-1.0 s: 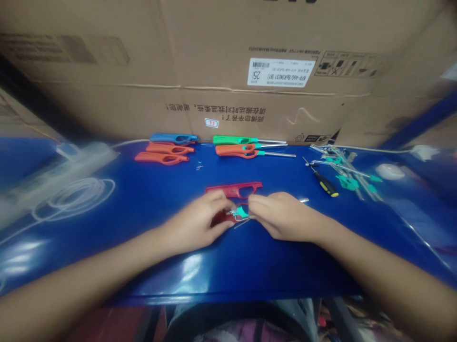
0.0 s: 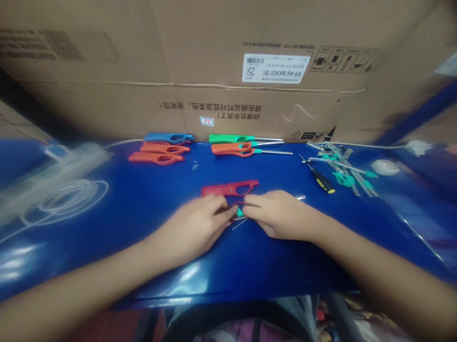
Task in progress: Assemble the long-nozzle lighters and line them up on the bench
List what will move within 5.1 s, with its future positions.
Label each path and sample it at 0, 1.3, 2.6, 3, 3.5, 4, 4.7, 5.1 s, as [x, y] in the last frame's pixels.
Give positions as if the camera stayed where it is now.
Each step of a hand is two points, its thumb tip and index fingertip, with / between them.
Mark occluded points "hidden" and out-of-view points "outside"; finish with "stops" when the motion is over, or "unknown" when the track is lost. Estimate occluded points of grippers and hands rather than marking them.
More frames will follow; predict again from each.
small piezo igniter: hidden hidden hidden hidden [343, 166] [341, 163] [339, 160] [315, 163]
right hand: [254, 218]/[249, 219] [253, 213]/[252, 217] [252, 214]/[249, 215] [321, 163]/[317, 154] [344, 182]/[333, 177] unknown

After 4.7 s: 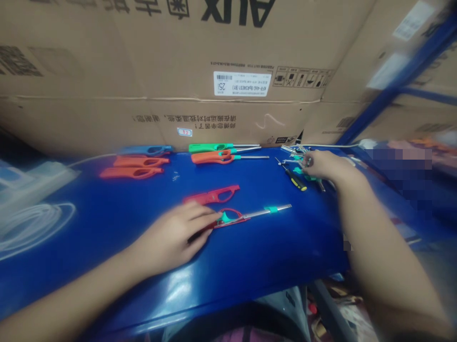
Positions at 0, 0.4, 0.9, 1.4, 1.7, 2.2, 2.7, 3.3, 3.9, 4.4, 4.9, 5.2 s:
small piezo igniter: [308, 161] [288, 165] [255, 172] [223, 221] [220, 218] [218, 219] [210, 215] [213, 220] [215, 223] [215, 224] [216, 223] [216, 219]
left hand: [208, 229]/[225, 218] [208, 229]/[225, 219] [214, 226]/[221, 199] [216, 226]/[225, 221] [213, 223]/[221, 220] [215, 223]/[222, 222] [209, 218]/[216, 215] [212, 224]/[219, 221] [213, 226]/[220, 223] [214, 226]/[222, 224] [214, 225]/[222, 224] [213, 222]/[221, 220]
right hand: [307, 173]/[304, 169] [303, 170]/[304, 167] [263, 179]/[265, 177] [221, 226]/[223, 223] [223, 221]/[225, 218] [222, 222]/[224, 219] [225, 227]/[223, 227] [220, 221]/[223, 222] [220, 222]/[224, 224] [218, 221]/[223, 224] [219, 221]/[223, 225] [218, 218]/[223, 221]

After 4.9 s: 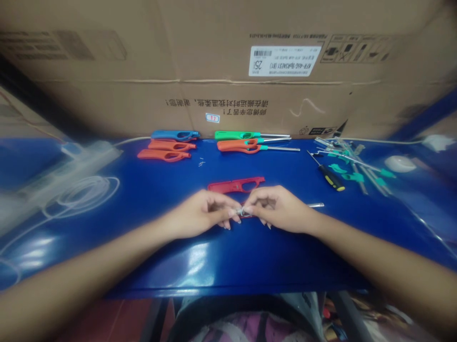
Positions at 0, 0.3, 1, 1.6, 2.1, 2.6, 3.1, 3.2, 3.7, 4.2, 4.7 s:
small piezo igniter: [240, 212] [240, 208] [240, 205] [241, 204] [241, 205] [230, 212] stops
left hand: [238, 213]/[246, 213] [237, 210]/[244, 209] [239, 209]/[244, 212] [240, 208]/[243, 212] [240, 208]/[241, 212] [227, 215]/[230, 213] [226, 215]/[229, 212] [226, 214]/[229, 212] [224, 215]/[225, 215] [223, 217]/[228, 214] [222, 215]/[229, 212]
right hand: [244, 210]/[246, 215] [243, 207]/[247, 210] [244, 205]/[248, 209] [245, 202]/[250, 206] [244, 202]/[248, 206] [254, 199]/[247, 200] [252, 211]/[239, 204] [252, 217]/[235, 207] [252, 231]/[233, 214] [253, 226]/[233, 213] [258, 212]/[253, 209]

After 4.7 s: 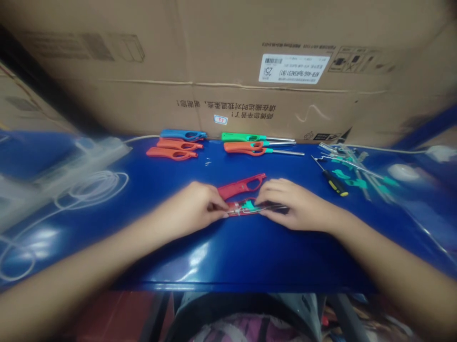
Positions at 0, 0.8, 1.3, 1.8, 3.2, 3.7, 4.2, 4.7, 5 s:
left hand: [227, 214]/[233, 211] [228, 214]/[232, 213] [239, 215]/[250, 214] [239, 215]/[253, 213] stops
right hand: [263, 212]/[258, 209] [263, 211]/[263, 214] [266, 210]/[266, 214] [266, 211]/[267, 215] [262, 209]/[262, 214] stops

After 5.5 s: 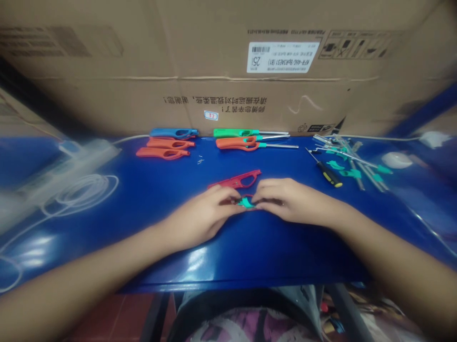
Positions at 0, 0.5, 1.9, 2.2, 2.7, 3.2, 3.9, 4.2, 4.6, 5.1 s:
red lighter body with long metal nozzle: [246, 203] [249, 203] [248, 204] [248, 204] [249, 204] [247, 198] [254, 188] [258, 181] [256, 190] [252, 211]
red lighter cover shell: [236, 181] [243, 185] [238, 204] [238, 204] [238, 204] [236, 199] [243, 189] [246, 181] [243, 189] [241, 210]
left hand: [233, 212]/[250, 211] [235, 210]/[248, 196] [223, 215]/[230, 205] [224, 215]/[231, 204] [223, 214]/[226, 207] [232, 207]/[227, 206] [229, 197]/[231, 192] [223, 188]/[227, 183] [229, 201]/[235, 177] [232, 206]/[233, 202]
right hand: [258, 203]/[253, 207] [261, 186]/[262, 187] [249, 213]/[244, 198] [251, 214]/[246, 198] [253, 213]/[246, 199] [250, 201]/[251, 201] [259, 193]/[256, 188] [264, 187]/[266, 182] [263, 185]/[265, 190] [252, 216]/[252, 209]

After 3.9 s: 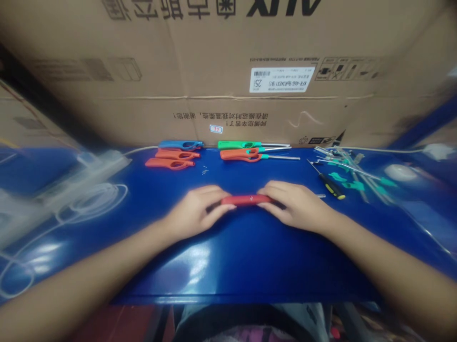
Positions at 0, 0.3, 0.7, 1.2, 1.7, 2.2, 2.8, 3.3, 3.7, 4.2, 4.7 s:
red lighter body with long metal nozzle: [257, 199] [260, 192] [259, 201] [255, 222] [253, 215] [255, 203] [243, 191] [243, 203] [245, 208] [248, 206] [259, 204]
red lighter cover shell: [246, 199] [249, 192] [246, 200] [244, 220] [243, 215] [244, 203] [233, 193] [233, 205] [234, 210] [237, 206] [245, 203]
black and yellow screwdriver: [330, 184] [330, 184] [330, 184] [330, 184] [330, 184] [330, 184] [330, 184] [330, 184] [330, 184] [330, 184] [325, 176]
left hand: [232, 208]/[234, 203] [227, 199]/[230, 193] [232, 211]/[238, 188] [235, 217]/[236, 212] [235, 222]/[237, 216] [229, 210]/[229, 205] [225, 201]/[228, 194] [235, 211]/[231, 213] [236, 220]/[235, 217] [234, 213]/[236, 195] [230, 212]/[233, 197]
right hand: [261, 204]/[259, 199] [267, 198]/[268, 193] [266, 196]/[267, 201] [255, 227]/[255, 220] [254, 220]/[255, 216] [265, 206]/[266, 205] [277, 190]/[274, 181] [266, 201]/[263, 198] [269, 204]/[262, 204] [266, 204]/[273, 202] [313, 181]/[319, 175]

